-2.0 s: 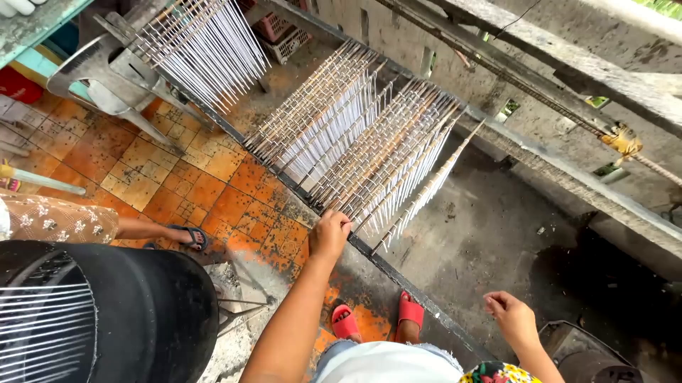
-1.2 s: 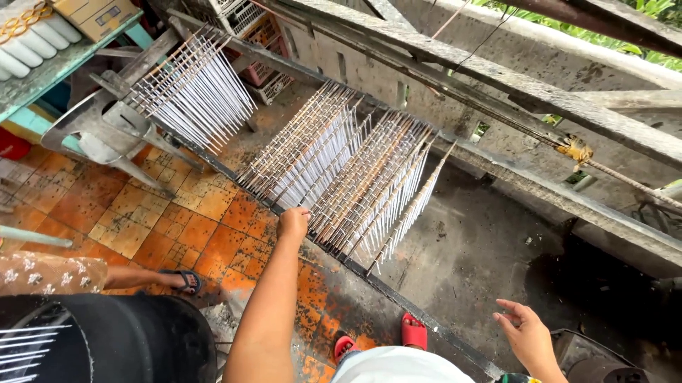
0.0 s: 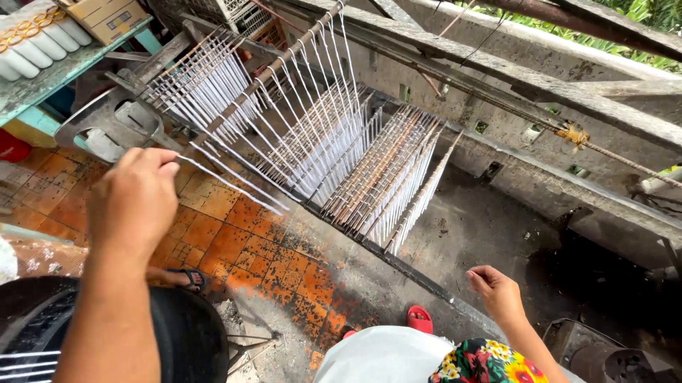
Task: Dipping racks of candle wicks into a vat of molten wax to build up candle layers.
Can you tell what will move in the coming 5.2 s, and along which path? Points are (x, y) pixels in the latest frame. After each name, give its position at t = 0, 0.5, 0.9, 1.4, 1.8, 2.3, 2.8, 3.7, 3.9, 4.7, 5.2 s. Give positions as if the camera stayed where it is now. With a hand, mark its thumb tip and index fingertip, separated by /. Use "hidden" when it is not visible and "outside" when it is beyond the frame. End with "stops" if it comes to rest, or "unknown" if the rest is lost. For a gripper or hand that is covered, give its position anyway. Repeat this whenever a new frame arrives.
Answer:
wooden rod with hanging white candle wicks: (262, 85) (190, 179) (192, 294) outside outside outside outside outside outside outside outside
left hand: (169, 163)/(172, 162) (51, 305)/(60, 291) outside outside outside outside outside outside outside outside outside
right hand: (471, 274)/(469, 278) (420, 277)/(416, 260) (372, 317)/(360, 305) (357, 286)/(348, 271) (258, 318)/(230, 309) outside outside (131, 334)/(116, 322) (94, 285)/(85, 275) outside outside

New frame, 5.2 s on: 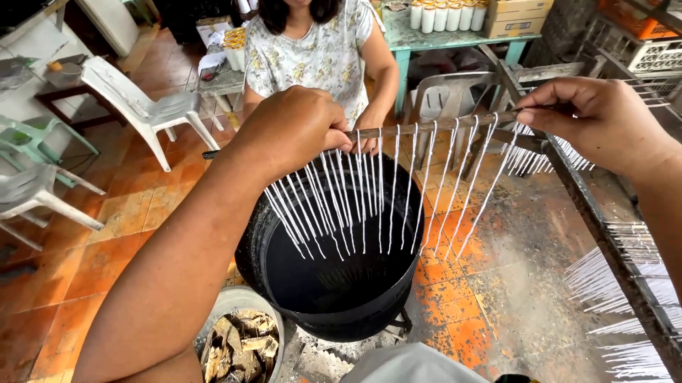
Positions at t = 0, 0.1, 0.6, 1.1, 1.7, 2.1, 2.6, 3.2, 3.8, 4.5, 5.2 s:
wooden rod with hanging white candle wicks: (377, 136) (369, 139) (328, 125) (333, 221) (344, 237) (340, 243) (337, 240) (340, 237) (335, 225) (300, 164) (293, 134)
left hand: (348, 143)/(335, 146) (347, 151)/(338, 150) (302, 136)/(292, 131) (309, 229)/(306, 226) (330, 244)/(328, 242) (332, 245)/(330, 244) (329, 244)/(327, 243) (331, 243)/(329, 242) (316, 233)/(316, 231) (268, 181)/(266, 175) (256, 148)/(255, 142)
right hand: (522, 119)/(521, 110) (514, 120)/(510, 111) (466, 97)/(491, 62) (407, 266)/(409, 263) (380, 256)/(386, 256) (385, 265)/(388, 258) (387, 263)/(390, 256) (386, 264)/(388, 259) (382, 261)/(383, 260) (393, 298)/(392, 294) (394, 296)/(390, 290)

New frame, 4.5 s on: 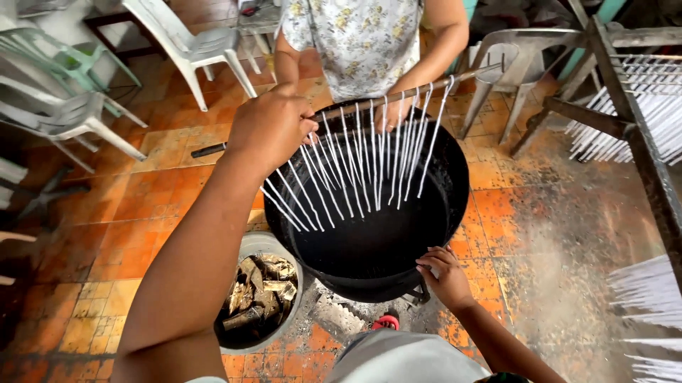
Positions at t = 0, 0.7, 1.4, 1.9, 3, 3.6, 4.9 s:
wooden rod with hanging white candle wicks: (346, 114) (345, 78) (351, 138) (361, 201) (368, 208) stops
left hand: (310, 129)/(308, 122) (303, 90)/(301, 83) (322, 151)/(322, 145) (342, 207)/(342, 203) (359, 210)/(357, 208) (361, 208)/(359, 206) (362, 213)/(361, 211)
right hand: (419, 266)/(418, 262) (420, 265)/(417, 258) (420, 264)/(419, 260) (421, 262)/(417, 257) (424, 251)/(420, 248) (426, 255)/(422, 252) (424, 258)/(421, 254)

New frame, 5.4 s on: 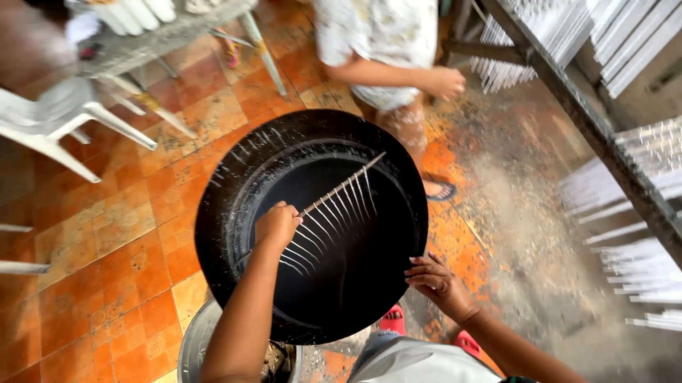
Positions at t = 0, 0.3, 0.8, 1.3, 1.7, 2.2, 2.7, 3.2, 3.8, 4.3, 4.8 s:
wooden rod with hanging white candle wicks: (314, 207) (288, 180) (262, 172) (251, 181) (255, 184) (265, 183) (275, 187) (281, 216) (326, 236) (326, 231) (325, 226)
left hand: (298, 219)/(296, 222) (265, 198)/(262, 196) (221, 195)/(213, 193) (226, 214)/(216, 206) (238, 220)/(221, 205) (252, 194)/(251, 195) (284, 190)/(278, 191) (250, 239)/(250, 238) (311, 252)/(308, 249) (316, 244)/(315, 242) (317, 240)/(315, 239)
right hand: (412, 284)/(405, 280) (416, 268)/(408, 257) (378, 124)/(370, 113) (368, 127)/(360, 111) (368, 114)/(369, 107) (372, 120)/(374, 113) (374, 128)/(374, 120) (370, 166)/(368, 156) (389, 280)/(386, 244) (384, 292)/(388, 265) (384, 295)/(386, 265)

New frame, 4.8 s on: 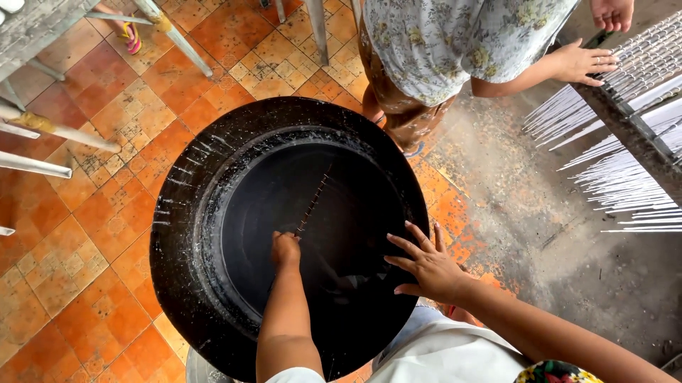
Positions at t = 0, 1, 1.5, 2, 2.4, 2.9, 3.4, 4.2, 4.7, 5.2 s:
wooden rod with hanging white candle wicks: (303, 222) (271, 252) (234, 289) (276, 321) (284, 362) outside outside (288, 363) (325, 313) (330, 254)
left hand: (298, 241)/(296, 239) (252, 292)/(247, 290) (209, 357)/(200, 348) outside outside outside outside outside (315, 350)/(309, 341) (325, 267)/(320, 266)
right hand: (393, 293)/(386, 259) (408, 319)/(394, 277) (411, 317)/(399, 281) (428, 298)/(421, 283) (362, 292)/(345, 263) (348, 246)/(338, 230) (366, 263)/(359, 242) (363, 256)/(361, 233) (379, 300)/(356, 258) (506, 254)/(504, 225)

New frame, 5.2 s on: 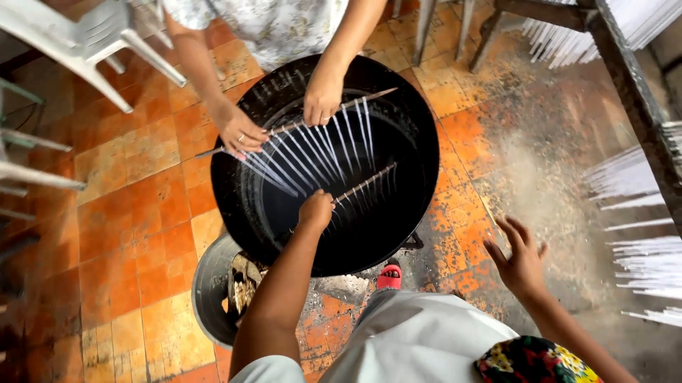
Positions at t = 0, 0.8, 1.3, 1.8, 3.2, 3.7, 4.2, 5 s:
wooden rod with hanging white candle wicks: (343, 198) (347, 200) (340, 197) (309, 169) (287, 114) (263, 92) (282, 113) (348, 199)
left hand: (334, 206)/(331, 204) (340, 204)/(341, 204) (336, 201)/(333, 203) (275, 193)/(273, 181) (255, 144)/(254, 148) (228, 124)/(226, 126) (251, 145)/(252, 142) (332, 211)/(331, 208)
right hand: (484, 241)/(495, 218) (547, 373)/outside (534, 348)/(543, 353) (403, 239)/(399, 232) (386, 251)/(386, 248) stops

